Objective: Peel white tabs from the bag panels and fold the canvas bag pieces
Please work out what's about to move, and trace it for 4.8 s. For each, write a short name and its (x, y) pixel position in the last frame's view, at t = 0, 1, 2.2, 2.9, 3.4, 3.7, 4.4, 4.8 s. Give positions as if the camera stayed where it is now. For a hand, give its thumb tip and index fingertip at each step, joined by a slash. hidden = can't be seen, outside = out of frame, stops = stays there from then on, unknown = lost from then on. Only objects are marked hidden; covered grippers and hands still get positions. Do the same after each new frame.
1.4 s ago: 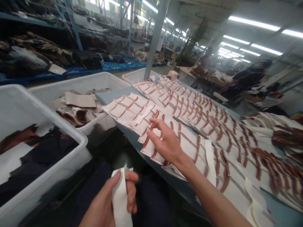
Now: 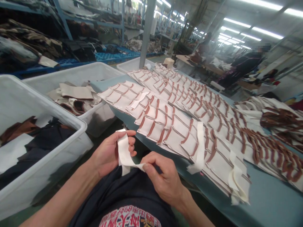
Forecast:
bunch of white fabric strips: (125, 153) (118, 153) (126, 150) (125, 148) (124, 150) (121, 149) (120, 161) (127, 154)
left hand: (127, 134)/(135, 133) (125, 137)/(132, 133) (134, 160)/(139, 155) (138, 144)/(138, 152) (138, 148)/(133, 154) (134, 145)/(130, 149) (129, 135)/(119, 142) (136, 140)/(134, 142)
right hand: (142, 165)/(141, 174) (135, 160)/(137, 165) (143, 145)/(146, 152) (140, 145)/(143, 153) (136, 145)/(139, 151) (132, 153)/(136, 143) (124, 186)/(124, 190) (134, 153)/(138, 151)

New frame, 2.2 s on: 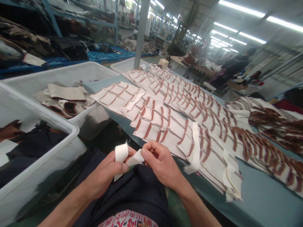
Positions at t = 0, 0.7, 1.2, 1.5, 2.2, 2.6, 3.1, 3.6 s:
bunch of white fabric strips: (122, 156) (121, 154) (120, 156) (117, 155) (115, 168) (123, 160) (115, 163) (112, 163)
left hand: (131, 167)/(136, 161) (135, 150)/(135, 158) (135, 153)/(130, 160) (131, 151)/(126, 155) (125, 140)/(114, 148) (132, 144)/(130, 147) (125, 146)/(127, 148) (128, 148)/(130, 164)
right hand: (139, 150)/(143, 157) (136, 151)/(140, 158) (133, 150)/(136, 156) (129, 159)/(132, 148) (121, 194)/(121, 199) (131, 159)/(134, 155) (124, 149)/(128, 154) (135, 138)/(136, 147)

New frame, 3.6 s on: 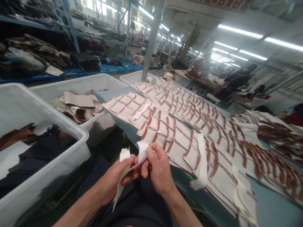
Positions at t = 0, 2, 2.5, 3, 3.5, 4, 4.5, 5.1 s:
bunch of white fabric strips: (123, 169) hidden hidden (124, 175) (130, 180) (133, 183) (128, 174) (124, 182)
white fabric strip: (141, 155) (164, 93) (152, 107) (153, 115) stops
right hand: (147, 146)/(146, 155) (169, 84)/(167, 88) (155, 105)/(157, 106) (162, 121)/(163, 121) (143, 196)/(145, 182) (148, 207)/(146, 212) (152, 171)/(153, 179) (160, 148)/(157, 158)

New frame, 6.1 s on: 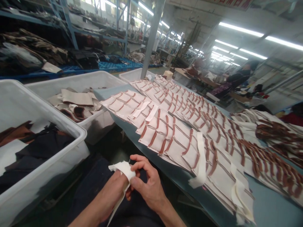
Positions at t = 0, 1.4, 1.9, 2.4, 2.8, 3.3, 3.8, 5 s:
bunch of white fabric strips: (123, 173) (129, 185) (127, 171) (125, 177) (137, 179) (127, 176) (113, 174) (122, 174)
right hand: (130, 180)/(131, 173) (153, 156)/(147, 162) (147, 160)/(145, 164) (151, 145)/(148, 152) (155, 113)/(154, 120) (164, 88)/(163, 95) (149, 146)/(148, 151) (143, 174)/(140, 180)

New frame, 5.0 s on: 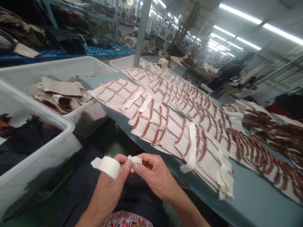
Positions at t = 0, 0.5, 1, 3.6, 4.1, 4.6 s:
bunch of white fabric strips: (110, 166) (103, 164) (100, 167) hidden hidden (90, 163)
white fabric strip: hidden hidden hidden (172, 85) (160, 108) (157, 107)
left hand: (131, 160)/(130, 172) (124, 156)/(124, 170) (118, 160)/(126, 166) unknown
right hand: (132, 165)/(129, 171) (130, 164)/(120, 171) (123, 161)/(123, 167) (179, 75)/(178, 80) (157, 116)/(156, 118) (145, 151)/(141, 146)

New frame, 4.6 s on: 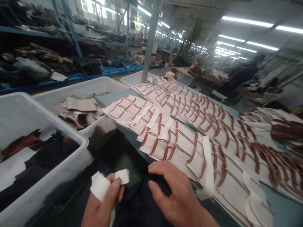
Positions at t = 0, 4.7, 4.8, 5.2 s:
bunch of white fabric strips: (102, 187) hidden hidden (98, 206)
right hand: (155, 177)/(150, 172) (168, 124)/(164, 127) (152, 161)/(148, 158) (129, 203)/(118, 194)

